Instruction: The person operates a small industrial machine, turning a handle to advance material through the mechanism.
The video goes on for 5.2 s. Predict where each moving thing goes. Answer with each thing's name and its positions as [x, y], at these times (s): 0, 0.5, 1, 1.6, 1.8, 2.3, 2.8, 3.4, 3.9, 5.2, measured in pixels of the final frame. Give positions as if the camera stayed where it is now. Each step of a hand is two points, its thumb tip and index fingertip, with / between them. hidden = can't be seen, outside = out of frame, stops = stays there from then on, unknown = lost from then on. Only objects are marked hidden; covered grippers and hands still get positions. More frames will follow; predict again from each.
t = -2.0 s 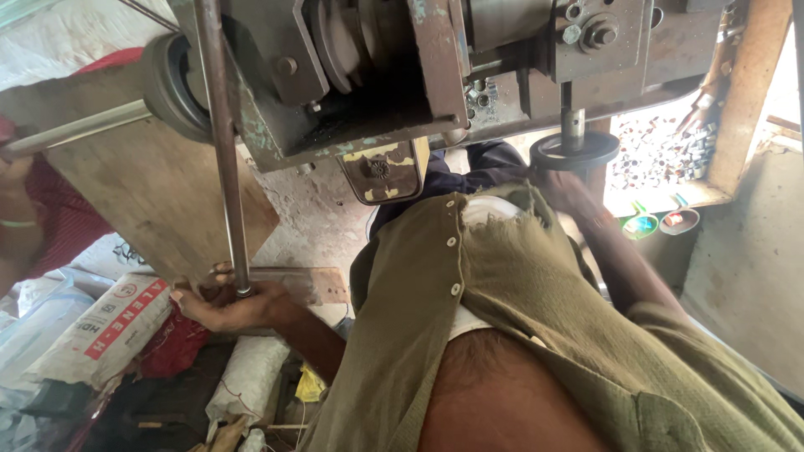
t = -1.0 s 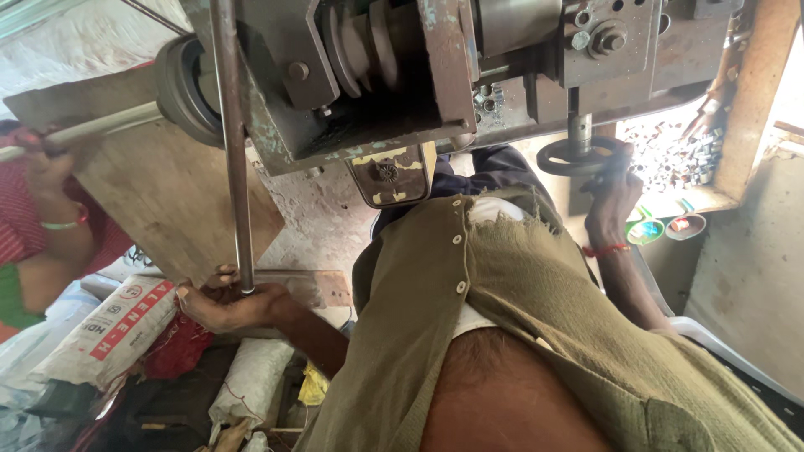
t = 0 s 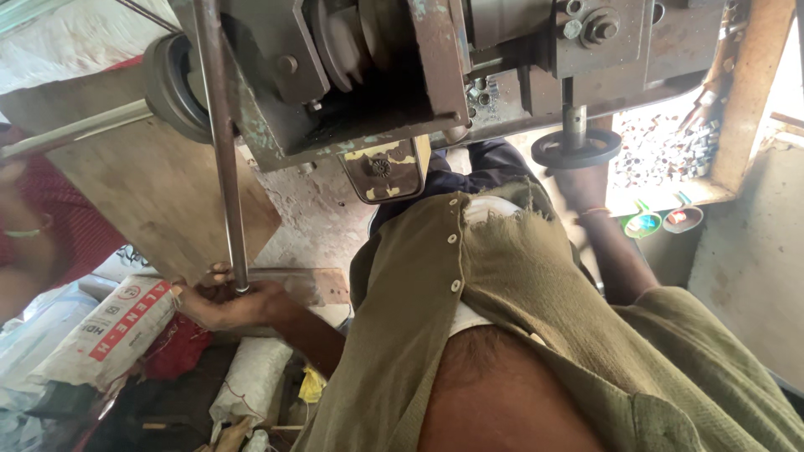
left hand: [220, 276]/[185, 291] [234, 279]/[197, 297] [209, 283]/[174, 288] [224, 275]/[180, 290] [210, 281]/[179, 290] [214, 277]/[180, 290] [225, 274]/[192, 285] [208, 278]/[175, 290] [198, 290]/[177, 279] [210, 281]/[176, 288]
right hand: [557, 154]/[558, 158] [562, 151]/[562, 146] [577, 151]/[572, 145] [651, 138]/[603, 172] [654, 136]/[609, 173] [573, 151]/[565, 154] [571, 157]/[566, 152] [555, 159]/[550, 158] [651, 137]/[607, 173] [547, 154]/[545, 156]

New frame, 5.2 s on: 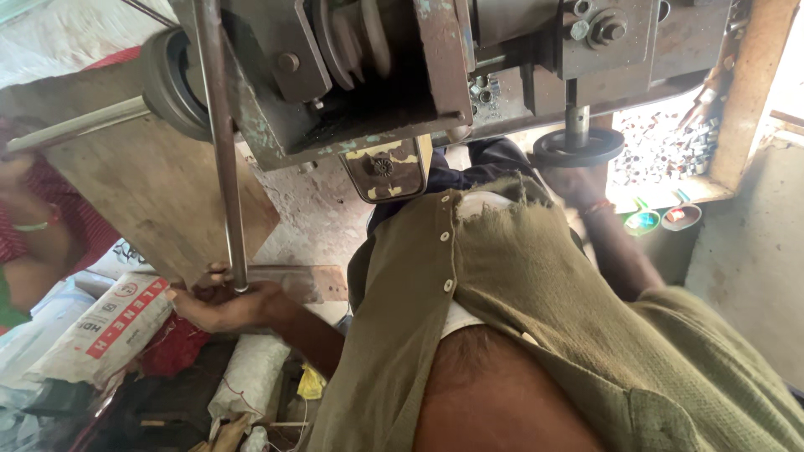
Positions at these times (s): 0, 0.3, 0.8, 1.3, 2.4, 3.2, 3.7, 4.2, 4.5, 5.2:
left hand: [207, 280]/[172, 287] [211, 279]/[174, 292] [205, 274]/[173, 285] [211, 278]/[173, 293] [211, 289]/[186, 290] [195, 297]/[179, 283] [200, 286]/[175, 285] [210, 283]/[177, 294] [216, 284]/[181, 300] [203, 281]/[170, 290]
right hand: [546, 156]/[543, 158] [574, 154]/[568, 145] [647, 143]/[600, 154] [648, 139]/[607, 178] [550, 155]/[557, 151] [640, 144]/[596, 144] [654, 139]/[610, 177] [570, 162]/[569, 155] [541, 175]/[541, 169] [553, 160]/[554, 152]

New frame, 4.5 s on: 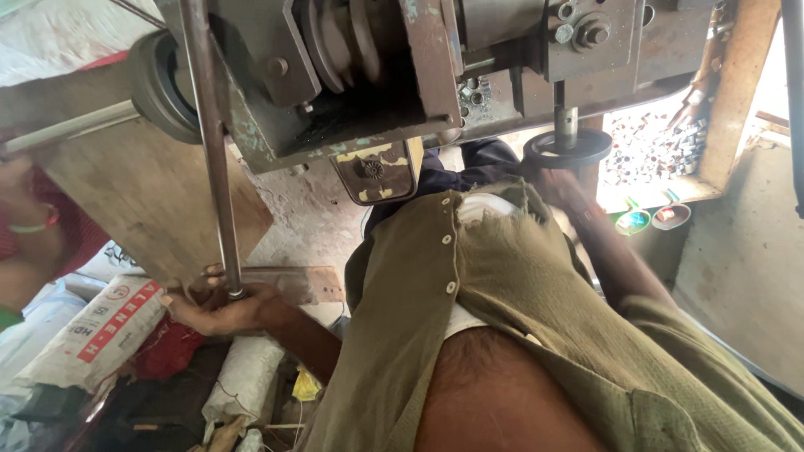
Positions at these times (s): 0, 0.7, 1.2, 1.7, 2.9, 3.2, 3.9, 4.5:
right hand: [538, 171]/[539, 165] [550, 155]/[551, 147] [643, 139]/[597, 171] [571, 153]/[562, 166] [564, 149]/[561, 141] [614, 142]/[581, 149] [586, 154]/[569, 167] [542, 156]/[548, 152]

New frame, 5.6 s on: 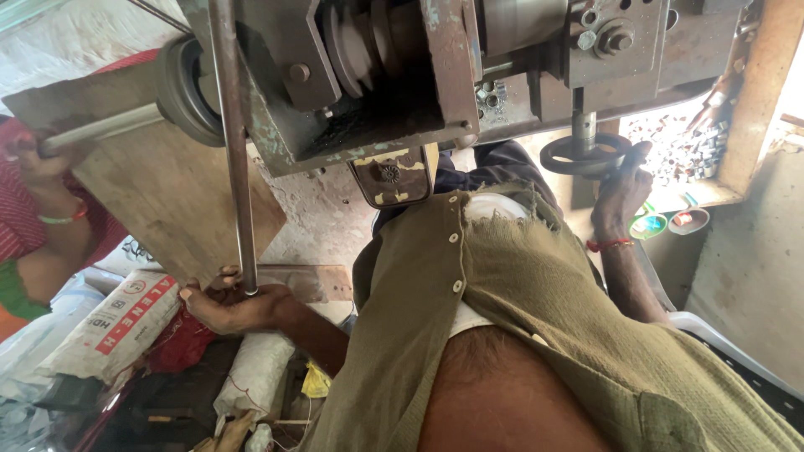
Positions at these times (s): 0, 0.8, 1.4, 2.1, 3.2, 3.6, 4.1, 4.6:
left hand: [211, 287]/[190, 283] [221, 283]/[192, 293] [235, 281]/[203, 302] [222, 280]/[186, 294] [223, 280]/[186, 290] [230, 277]/[193, 301] [204, 296]/[189, 282] [219, 278]/[185, 294]
right hand: [651, 146]/[602, 151] [540, 167]/[542, 163] [575, 161]/[566, 153] [584, 162]/[577, 155] [549, 166]/[548, 164] [550, 174]/[549, 174] [581, 172]/[571, 169] [632, 153]/[591, 168]

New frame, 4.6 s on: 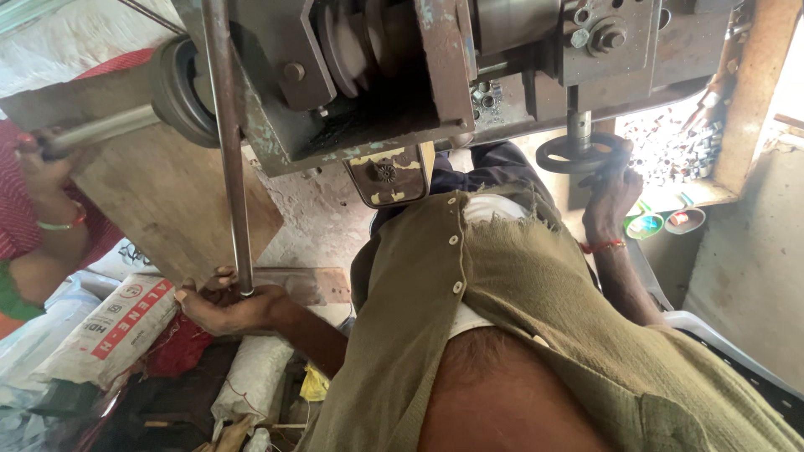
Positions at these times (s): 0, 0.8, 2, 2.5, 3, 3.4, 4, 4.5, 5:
left hand: [218, 277]/[183, 292] [221, 276]/[189, 291] [213, 277]/[176, 293] [219, 275]/[179, 293] [224, 270]/[183, 296] [227, 279]/[189, 298] [220, 286]/[199, 287] [218, 276]/[182, 289] [232, 272]/[186, 293]
right hand: [628, 148]/[588, 163] [595, 157]/[582, 172] [578, 155]/[567, 152] [645, 147]/[601, 156] [655, 137]/[608, 173] [543, 158]/[541, 155] [567, 152]/[570, 152] [548, 158]/[546, 157] [650, 144]/[601, 172]

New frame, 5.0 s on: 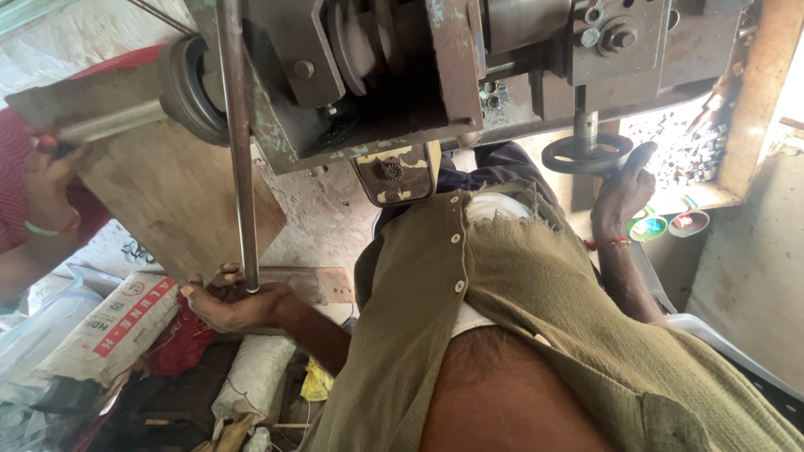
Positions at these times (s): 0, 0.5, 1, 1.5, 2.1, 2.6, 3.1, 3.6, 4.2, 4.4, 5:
black handwheel: [587, 153] [586, 152] [583, 153] [586, 152] [587, 149] [589, 152] [585, 155] [579, 165] [562, 160] [565, 156] [577, 151]
long steel lever: [240, 143] [241, 145] [239, 148] [246, 144] [240, 142] [242, 143] [242, 144] [257, 145] [223, 133] [241, 140] [226, 143]
left hand: [238, 269]/[191, 290] [235, 276]/[194, 289] [223, 276]/[189, 286] [238, 275]/[203, 289] [226, 278]/[187, 293] [218, 274]/[193, 281] [198, 297]/[194, 277] [195, 291]/[203, 268] [204, 267]/[165, 279] [212, 275]/[198, 266] [191, 296]/[179, 283]
right hand: [657, 146]/[606, 174] [664, 141]/[616, 175] [586, 161]/[587, 158] [571, 157]/[570, 149] [552, 166]/[551, 157] [658, 145]/[608, 157] [656, 149]/[610, 182] [599, 170]/[580, 191] [536, 173]/[550, 154] [574, 162]/[575, 151] [576, 159]/[572, 149]

